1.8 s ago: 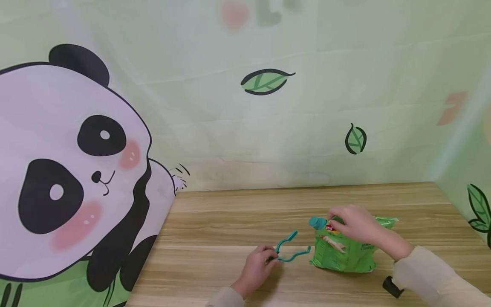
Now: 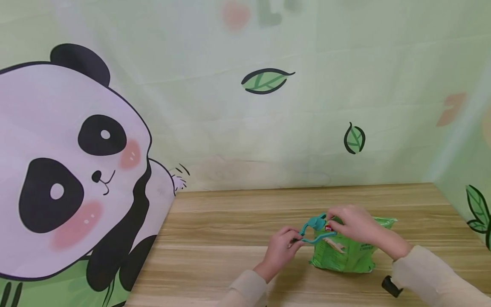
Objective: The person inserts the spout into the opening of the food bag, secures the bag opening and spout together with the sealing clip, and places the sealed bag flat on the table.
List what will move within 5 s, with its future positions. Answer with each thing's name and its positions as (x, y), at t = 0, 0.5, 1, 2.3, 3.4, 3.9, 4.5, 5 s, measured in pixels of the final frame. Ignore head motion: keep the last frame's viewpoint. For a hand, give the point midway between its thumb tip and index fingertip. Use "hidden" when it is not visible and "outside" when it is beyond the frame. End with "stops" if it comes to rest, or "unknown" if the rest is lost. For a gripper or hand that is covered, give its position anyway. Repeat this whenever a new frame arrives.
teal sealing clip: (315, 233) (318, 231) (322, 231) (321, 230) (324, 228) stops
left hand: (296, 234) (301, 231) (304, 228) (303, 226) (306, 220) (307, 220) (308, 219) (313, 218)

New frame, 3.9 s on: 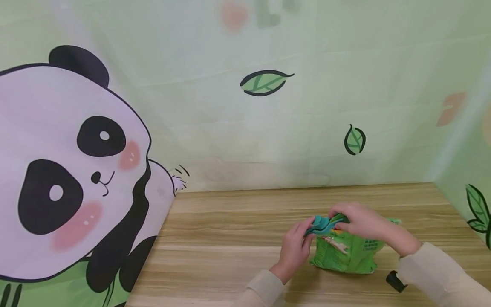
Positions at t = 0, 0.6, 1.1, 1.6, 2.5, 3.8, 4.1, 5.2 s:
left hand: (306, 220) (308, 220) (313, 219) (315, 218) (316, 220) (310, 218) stops

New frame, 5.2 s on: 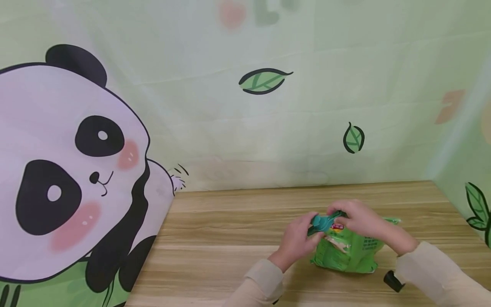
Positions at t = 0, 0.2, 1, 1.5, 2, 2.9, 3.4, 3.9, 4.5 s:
left hand: (312, 218) (318, 217) (321, 215) (322, 215) (322, 216) stops

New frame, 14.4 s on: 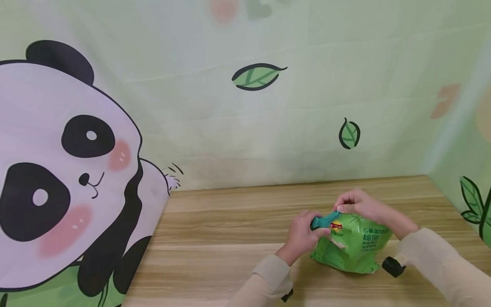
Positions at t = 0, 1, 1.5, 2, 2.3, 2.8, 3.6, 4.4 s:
right hand: (325, 206) (320, 207) (322, 207) (320, 207) (318, 213) (317, 213) (318, 217) (322, 209)

